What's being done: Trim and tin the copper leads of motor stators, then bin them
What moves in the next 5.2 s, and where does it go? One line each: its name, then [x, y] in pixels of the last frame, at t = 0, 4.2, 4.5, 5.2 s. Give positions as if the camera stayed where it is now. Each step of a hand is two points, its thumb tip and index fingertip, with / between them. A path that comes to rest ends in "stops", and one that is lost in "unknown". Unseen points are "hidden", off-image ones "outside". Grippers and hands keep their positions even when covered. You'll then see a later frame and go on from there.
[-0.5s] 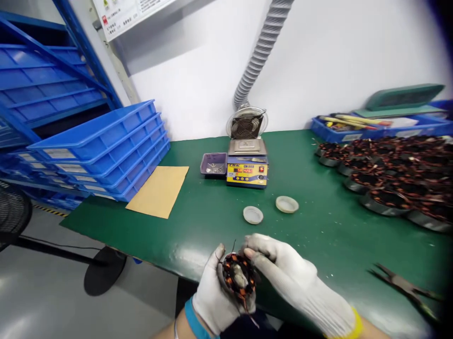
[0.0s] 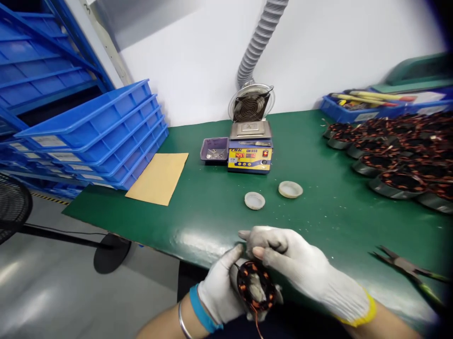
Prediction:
copper-wound motor stator: [253, 285] [233, 243] [241, 248] [247, 257]
green-handled cutting pliers: [414, 276] [295, 297] [310, 292] [310, 296]
left hand: [239, 244]/[262, 259] [243, 250]/[238, 243] [233, 231]/[250, 248] [240, 232]/[255, 259]
right hand: [252, 246]/[261, 263] [297, 314]/[279, 295] [322, 310]/[298, 284] [320, 312]/[302, 286]

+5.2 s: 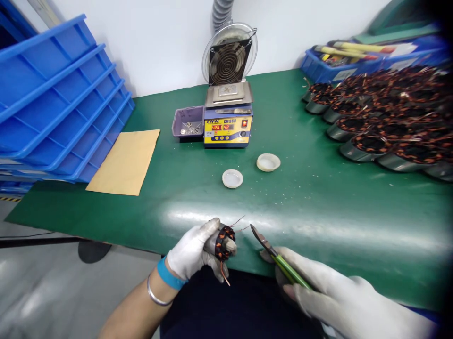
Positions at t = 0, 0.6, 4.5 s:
copper-wound motor stator: [222, 243] [224, 245] [253, 223]
green-handled cutting pliers: [279, 261] [280, 260] [364, 233]
left hand: [214, 219]/[231, 242] [223, 221]/[233, 245] [210, 228]/[214, 206]
right hand: [288, 280]/[273, 253] [291, 279]/[271, 251] [247, 231]/[256, 202]

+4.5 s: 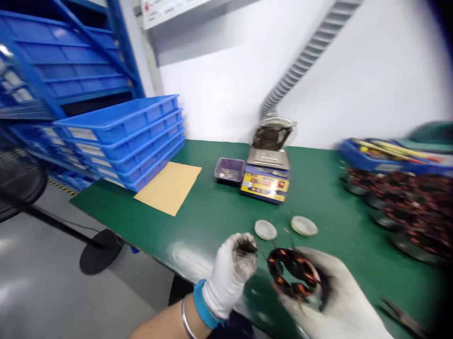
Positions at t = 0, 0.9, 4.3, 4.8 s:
copper-wound motor stator: [295, 276] [307, 304] [281, 212] [287, 139]
left hand: [264, 256]/[257, 244] [280, 258]/[278, 262] [244, 232]/[246, 232] [244, 231]/[246, 226]
right hand: [288, 281]/[299, 257] [306, 321]/[293, 278] [286, 221]/[277, 219] [290, 142]/[285, 132]

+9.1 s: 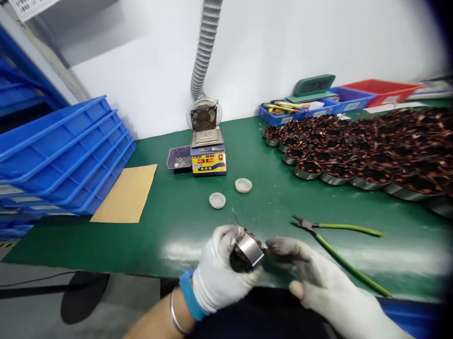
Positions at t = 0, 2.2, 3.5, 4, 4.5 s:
copper-wound motor stator: [246, 253] [216, 283] [221, 272] [218, 264] [221, 259]
left hand: [261, 266]/[241, 230] [201, 259]/[213, 273] [191, 242]/[216, 259] [180, 245]/[192, 241] [181, 229]/[201, 235]
right hand: [280, 278]/[269, 253] [265, 262]/[255, 265] [213, 261]/[216, 281] [211, 256]/[211, 264] [222, 252]/[219, 261]

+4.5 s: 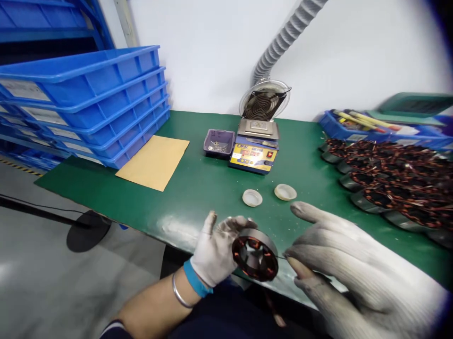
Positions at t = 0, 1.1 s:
copper-wound motor stator: [255, 255] [247, 262]
left hand: [218, 211]/[245, 226] [232, 226]/[262, 255]
right hand: [295, 256]/[294, 266] [285, 250]/[274, 252]

